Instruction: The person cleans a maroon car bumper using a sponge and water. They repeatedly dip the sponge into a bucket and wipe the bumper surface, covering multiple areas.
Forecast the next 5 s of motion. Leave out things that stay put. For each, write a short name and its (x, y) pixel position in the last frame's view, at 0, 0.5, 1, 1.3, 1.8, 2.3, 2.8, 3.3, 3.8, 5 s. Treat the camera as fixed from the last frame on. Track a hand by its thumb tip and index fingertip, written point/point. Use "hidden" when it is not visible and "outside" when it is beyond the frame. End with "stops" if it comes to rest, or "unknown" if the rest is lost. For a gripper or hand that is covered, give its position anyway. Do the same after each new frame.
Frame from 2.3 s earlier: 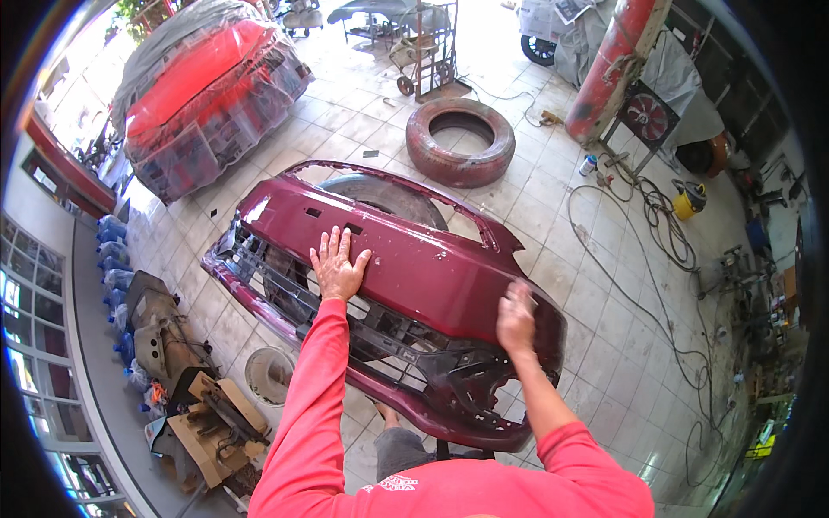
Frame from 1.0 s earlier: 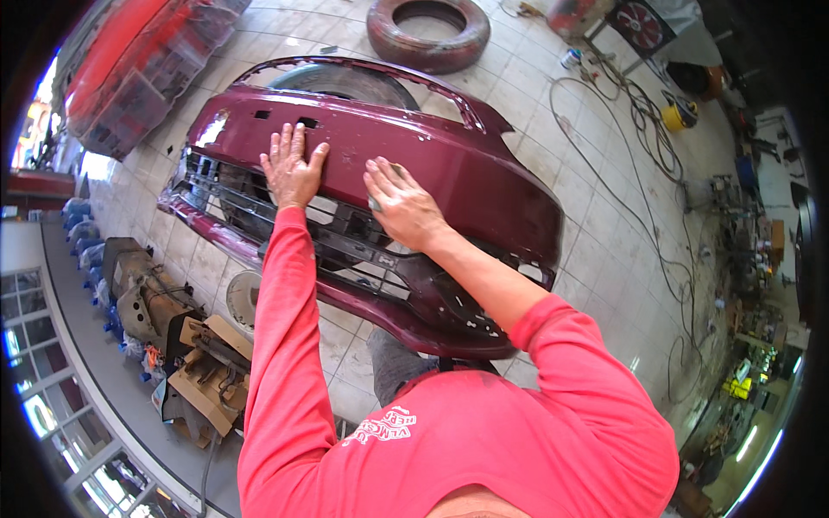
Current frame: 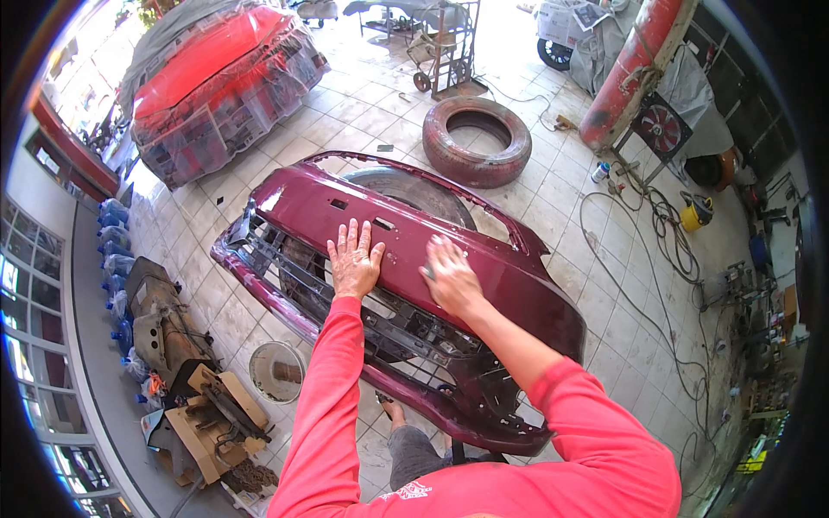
dark green sponge pad: (427, 271) (514, 308) (576, 334) (548, 307) (555, 311) hidden hidden hidden (455, 254) hidden
left hand: (380, 247)/(364, 222) (374, 249)/(358, 225) (383, 246)/(368, 221) (368, 251)/(353, 226) stops
right hand: (427, 275)/(437, 248) (471, 285)/(479, 265) (572, 321)/(574, 319) (536, 308)/(538, 296) (546, 310)/(546, 301) (546, 300)/(541, 299) (543, 296)/(537, 294) (516, 283)/(515, 278) (466, 260)/(472, 261) (482, 260)/(481, 258)

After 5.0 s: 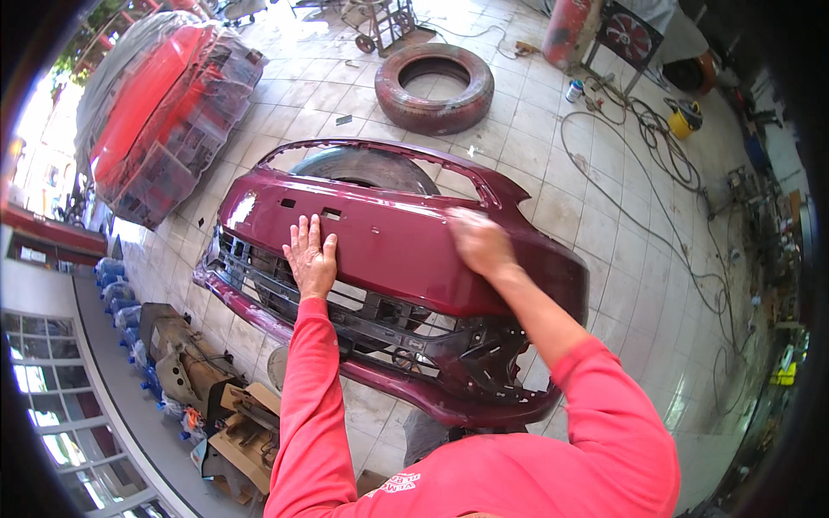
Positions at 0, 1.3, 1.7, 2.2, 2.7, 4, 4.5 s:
dark green sponge pad: hidden hidden hidden hidden (445, 220) hidden (462, 205)
right hand: (453, 223)/(454, 219) (498, 237)/(499, 242) (548, 259)/(547, 263) (535, 254)/(531, 254) (456, 228)/(460, 227) (465, 220)/(453, 209) (454, 215)/(447, 206)

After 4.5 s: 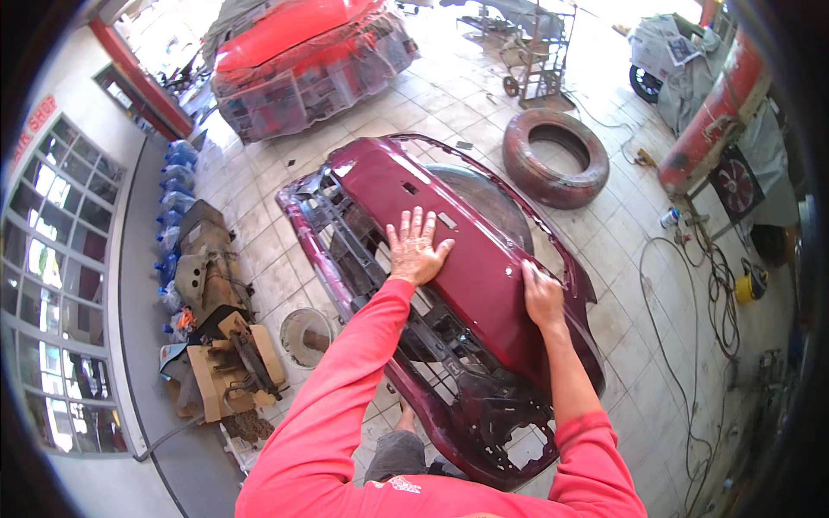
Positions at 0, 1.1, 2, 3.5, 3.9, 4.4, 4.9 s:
dark green sponge pad: (541, 272) (490, 252) (595, 352) (261, 418) (246, 385) (243, 352) (234, 315)
left hand: (449, 243)/(427, 213) (427, 233)/(411, 205) (432, 236)/(416, 207) (264, 415)/(262, 416) (249, 378)/(249, 381) (238, 345)/(241, 343) (230, 308)/(233, 310)
right hand: (531, 278)/(528, 267) (493, 260)/(492, 266) (601, 345)/(593, 352) (531, 263)/(559, 276) (534, 270)/(563, 282) (543, 273)/(570, 284) (476, 244)/(517, 239)

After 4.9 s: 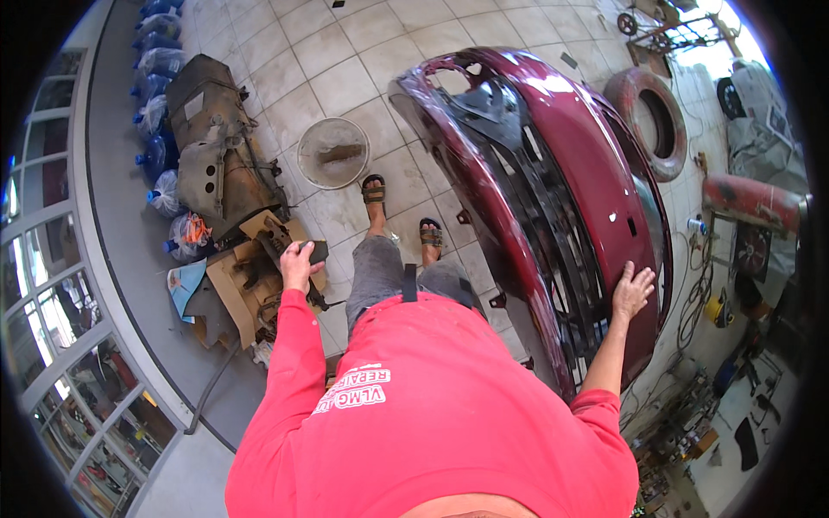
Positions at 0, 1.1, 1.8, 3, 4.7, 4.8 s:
dark green sponge pad: (315, 253) (350, 185) (553, 82) (548, 85) (550, 87) (558, 102)
left hand: (309, 242)/(310, 243) (348, 177)/(351, 179) (571, 106)/(573, 107) (563, 109)/(561, 107) (566, 112)/(554, 112) (576, 127)/(565, 126)
right hand: (628, 264)/(650, 271) (658, 285)/(669, 302) (625, 289)/(639, 311) (619, 346)/(623, 368) stops

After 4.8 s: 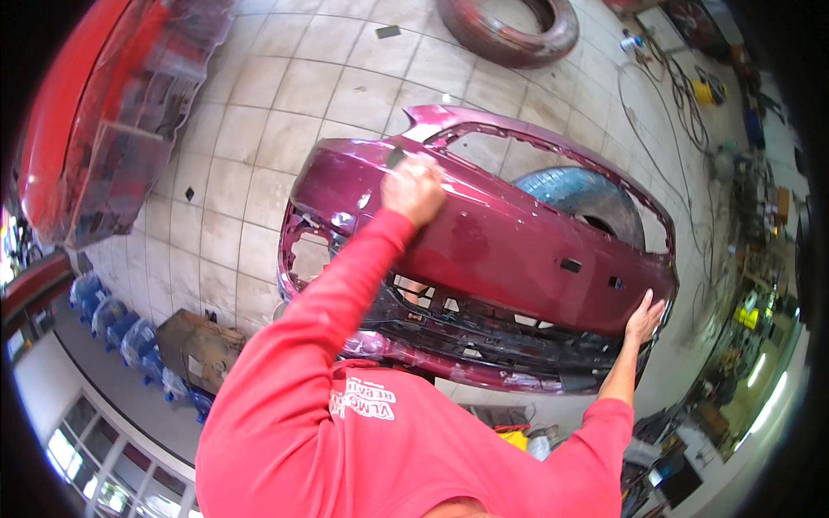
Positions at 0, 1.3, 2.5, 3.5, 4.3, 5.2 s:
dark green sponge pad: (398, 161) (322, 203) (296, 219) (336, 221) (341, 174) (371, 200)
left hand: (437, 169)/(428, 171) (371, 192)/(338, 176) (342, 206)/(315, 190) (389, 232)/(352, 197) (401, 178)/(367, 148) (419, 230)/(399, 177)

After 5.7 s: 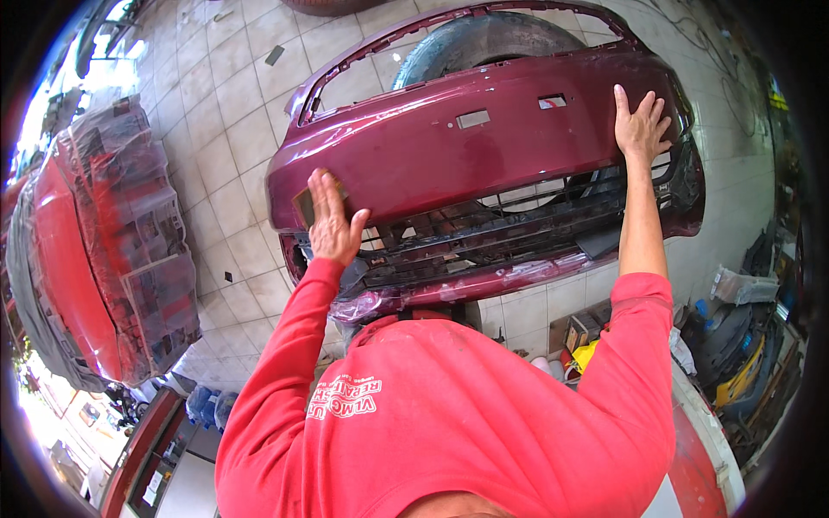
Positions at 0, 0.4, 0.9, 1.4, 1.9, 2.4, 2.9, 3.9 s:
dark green sponge pad: (311, 205) (453, 163) (477, 146) (531, 122) (314, 219) (296, 222) (281, 228) (283, 213)
left hand: (372, 209)/(332, 170) (507, 204)/(488, 140) (530, 197)/(516, 131) (576, 179)/(563, 121) (351, 194)/(312, 190) (325, 199)/(299, 192) (293, 199)/(285, 201) (288, 187)/(288, 186)

